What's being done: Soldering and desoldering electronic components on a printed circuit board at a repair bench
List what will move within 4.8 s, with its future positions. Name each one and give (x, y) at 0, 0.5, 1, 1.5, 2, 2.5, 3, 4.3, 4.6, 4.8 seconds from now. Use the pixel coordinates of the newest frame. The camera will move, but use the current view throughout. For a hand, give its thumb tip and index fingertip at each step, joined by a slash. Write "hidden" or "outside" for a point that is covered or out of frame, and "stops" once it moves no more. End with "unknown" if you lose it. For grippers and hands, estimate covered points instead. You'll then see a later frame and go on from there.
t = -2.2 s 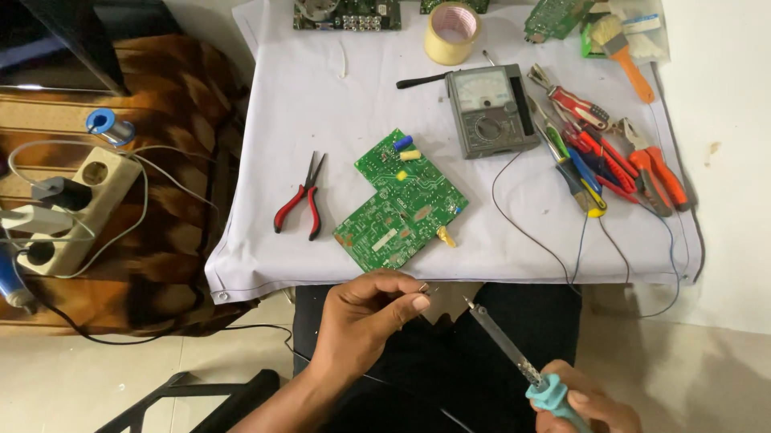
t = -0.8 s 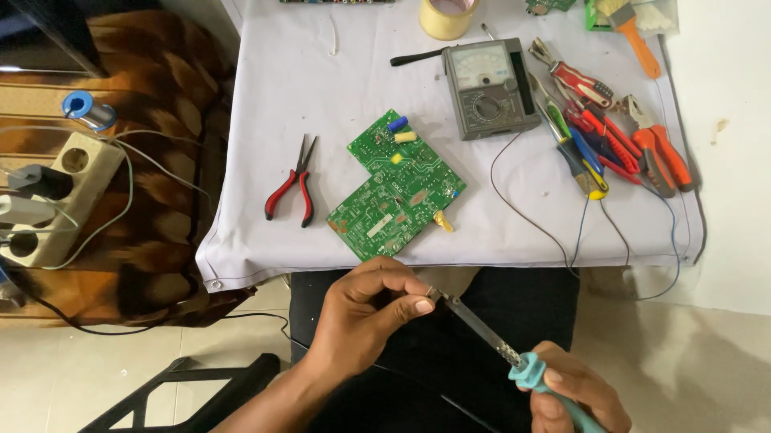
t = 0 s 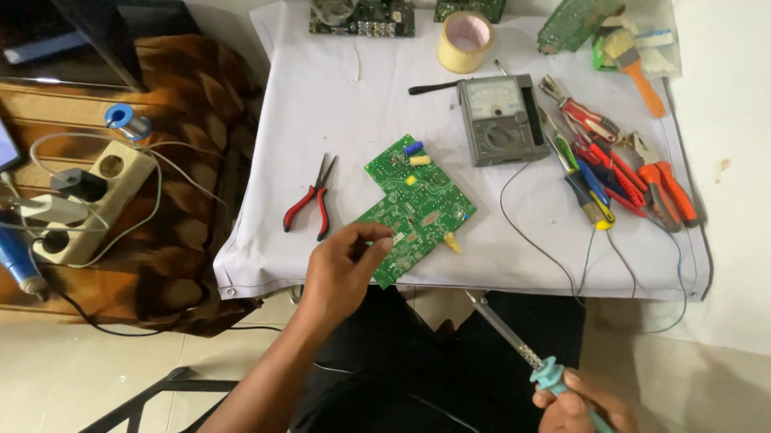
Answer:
teal-handled soldering iron: (542, 368) (547, 359) (553, 360) (554, 379) (552, 393) (544, 397) (546, 397) (563, 390) (558, 393) (551, 393)
small black transistor: hidden hidden (427, 225) (442, 272) (461, 306) (465, 310) (465, 313) (459, 312) (449, 304) (451, 303)
left hand: (390, 240)/(391, 236) (402, 220)/(412, 212) (427, 233)/(429, 216) (441, 286)/(436, 272) (451, 309)/(454, 304) (451, 316)/(455, 319) (457, 322)/(448, 322) (445, 318)/(443, 320) (444, 313)/(434, 297) (444, 311)/(441, 294)
right hand: (575, 389)/(560, 379) (578, 371)/(556, 377) (587, 381)/(571, 366) (587, 390)/(548, 403) (583, 400)/(560, 406) (576, 403)/(556, 414) (576, 402)/(559, 415) (572, 395)/(591, 404) (583, 395)/(555, 411) (579, 399)/(559, 415)

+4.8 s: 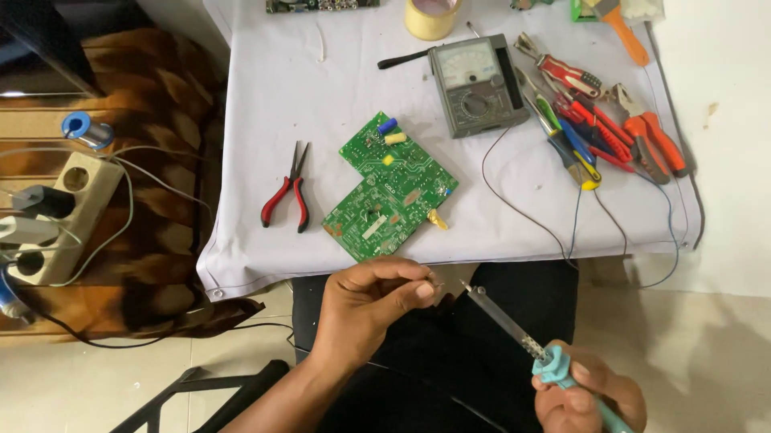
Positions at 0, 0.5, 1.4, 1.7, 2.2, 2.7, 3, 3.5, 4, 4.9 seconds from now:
teal-handled soldering iron: (547, 358) (538, 366) (527, 347) (537, 366) (533, 364) (529, 344) (540, 367) (542, 354) (530, 330) (545, 323)
small black transistor: (432, 280) (429, 281) (423, 276) (425, 277) (429, 280) (427, 277) (429, 275) (356, 202) (445, 200) (445, 200)
left hand: (428, 290)/(423, 272) (428, 296)/(411, 278) (424, 288)/(408, 272) (424, 290)/(407, 273) (427, 294)/(410, 277) (425, 289)/(408, 272) (424, 287)/(409, 271) (356, 212)/(351, 200) (333, 209)/(334, 194) (367, 267)/(355, 225)
right hand: (575, 361)/(556, 379) (566, 368)/(552, 383) (555, 368)/(551, 354) (563, 370)/(551, 381) (562, 391)/(562, 364) (555, 366)/(555, 357) (567, 374)/(551, 385) (571, 356)/(548, 374) (556, 340)/(544, 340) (572, 340)/(549, 343)

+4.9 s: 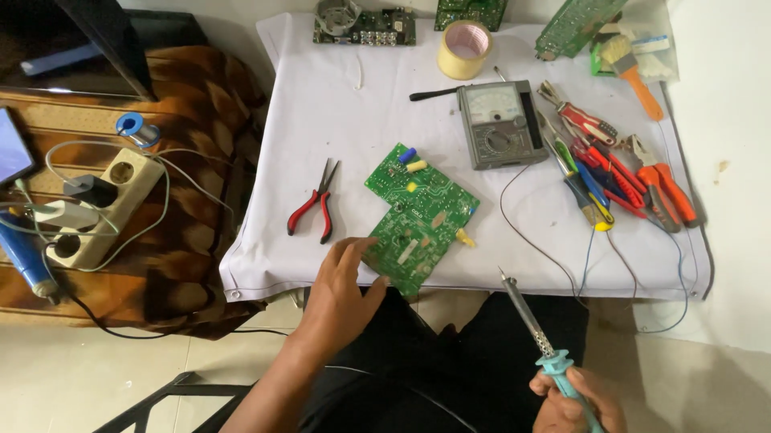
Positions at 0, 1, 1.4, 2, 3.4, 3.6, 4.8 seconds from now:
teal-handled soldering iron: (551, 356) (525, 266) (551, 187) (510, 305) (477, 310) stops
green L-shaped circuit board: (418, 219) (430, 235) (457, 205) (456, 202) (458, 210) stops
blue capacitor: (407, 155) (407, 155) (407, 155) (407, 155) (422, 236) (421, 237) (417, 246)
left hand: (382, 281)/(375, 239) (350, 248)/(359, 210) (402, 271)/(395, 241) (408, 253)/(406, 237) (409, 259)/(411, 241) stops
right hand: (577, 377)/(553, 377) (572, 298)/(549, 273) (589, 220)/(572, 197) (525, 324)/(529, 312) (483, 330)/(492, 316) stops

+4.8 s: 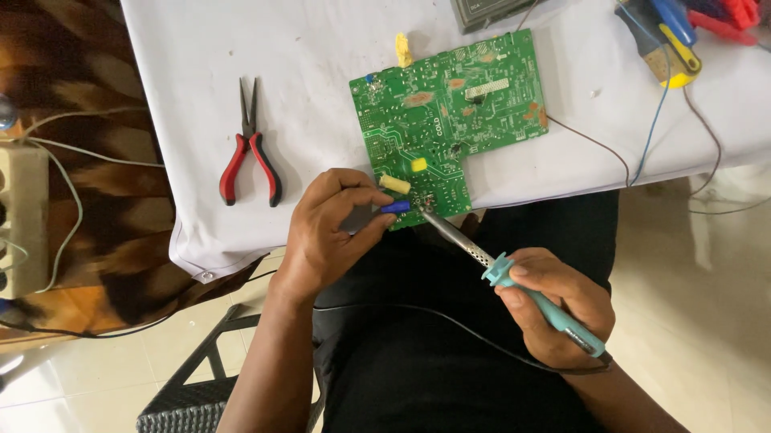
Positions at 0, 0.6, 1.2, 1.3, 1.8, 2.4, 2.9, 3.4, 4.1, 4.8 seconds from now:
teal-handled soldering iron: (498, 268) (504, 271) (522, 306) (552, 315) (503, 263) (492, 256) (491, 257) (492, 256) (491, 258) (533, 297)
blue capacitor: (395, 208) (365, 186) (339, 126) (338, 128) (334, 134) stops
pale yellow cylindrical capacitor: (395, 184) (395, 184) (395, 184) (395, 184) (396, 187) (394, 188) (392, 189) (391, 188) (390, 187) (294, 143)
left hand: (392, 213)/(387, 196) (363, 196)/(357, 182) (345, 159)/(342, 142) (372, 177)/(373, 159) (387, 192)/(393, 172) (388, 192)/(399, 176) (390, 191)/(399, 181) (389, 192)/(397, 179) (389, 191)/(395, 177) (301, 151)/(289, 137)
right hand: (510, 293)/(518, 275) (518, 296)/(527, 282) (553, 330)/(559, 319) (573, 331)/(575, 313) (517, 287)/(525, 272) (506, 279)/(513, 266) (503, 279)/(510, 268) (504, 278)/(511, 266) (502, 281)/(509, 268) (550, 324)/(559, 309)

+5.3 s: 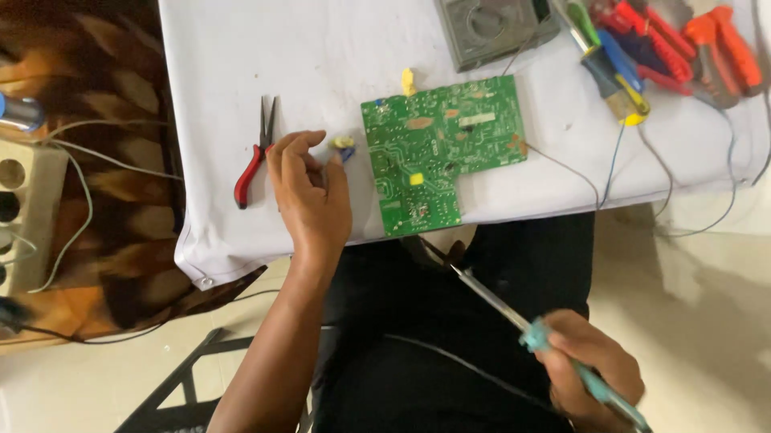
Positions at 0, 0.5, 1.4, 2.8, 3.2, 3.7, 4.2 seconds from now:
teal-handled soldering iron: (534, 333) (554, 329) (545, 323) (566, 321) (557, 317) (555, 326) (574, 307)
blue capacitor: (346, 154) (346, 154) (334, 130) (349, 78) stops
small black transistor: (467, 127) (467, 127) (467, 127) hidden (381, 56) (368, 62) (368, 62)
small black transistor: (449, 167) (449, 167) (449, 167) hidden (384, 60) (374, 65) (374, 65)
left hand: (332, 156)/(326, 134) (342, 166)/(329, 122) (341, 131)/(338, 117) (448, 121)/(462, 128) (376, 61)/(373, 53) (382, 152)/(385, 147) (409, 259)/(406, 253)
right hand: (554, 346)/(554, 333) (585, 355)/(580, 335) (563, 341)/(561, 328) (585, 340)/(584, 326) (577, 335)/(576, 319) (582, 343)/(574, 332) (610, 313)/(591, 328)

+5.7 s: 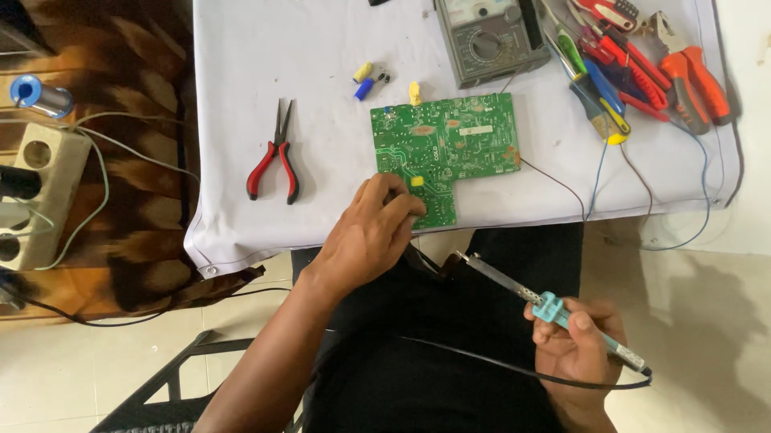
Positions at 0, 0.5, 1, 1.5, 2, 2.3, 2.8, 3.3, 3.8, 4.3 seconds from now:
teal-handled soldering iron: (546, 306) (492, 277) (486, 272) (486, 273) (507, 290) (548, 333) (523, 297) (485, 276) stops
left hand: (405, 214)/(417, 208) (411, 211)/(416, 208) (410, 211)/(413, 206) (410, 211)/(417, 206) (406, 210)/(409, 205) (419, 248)/(418, 243) (409, 233)/(409, 197) (398, 238)/(394, 206) stops
right hand: (575, 316)/(571, 315) (505, 297)/(513, 284) (497, 291)/(505, 278) (496, 293)/(504, 280) (522, 308)/(526, 296) (576, 363)/(569, 343) (538, 314)/(544, 303) (495, 293)/(502, 281) (491, 290)/(498, 278) (488, 291)/(494, 277)

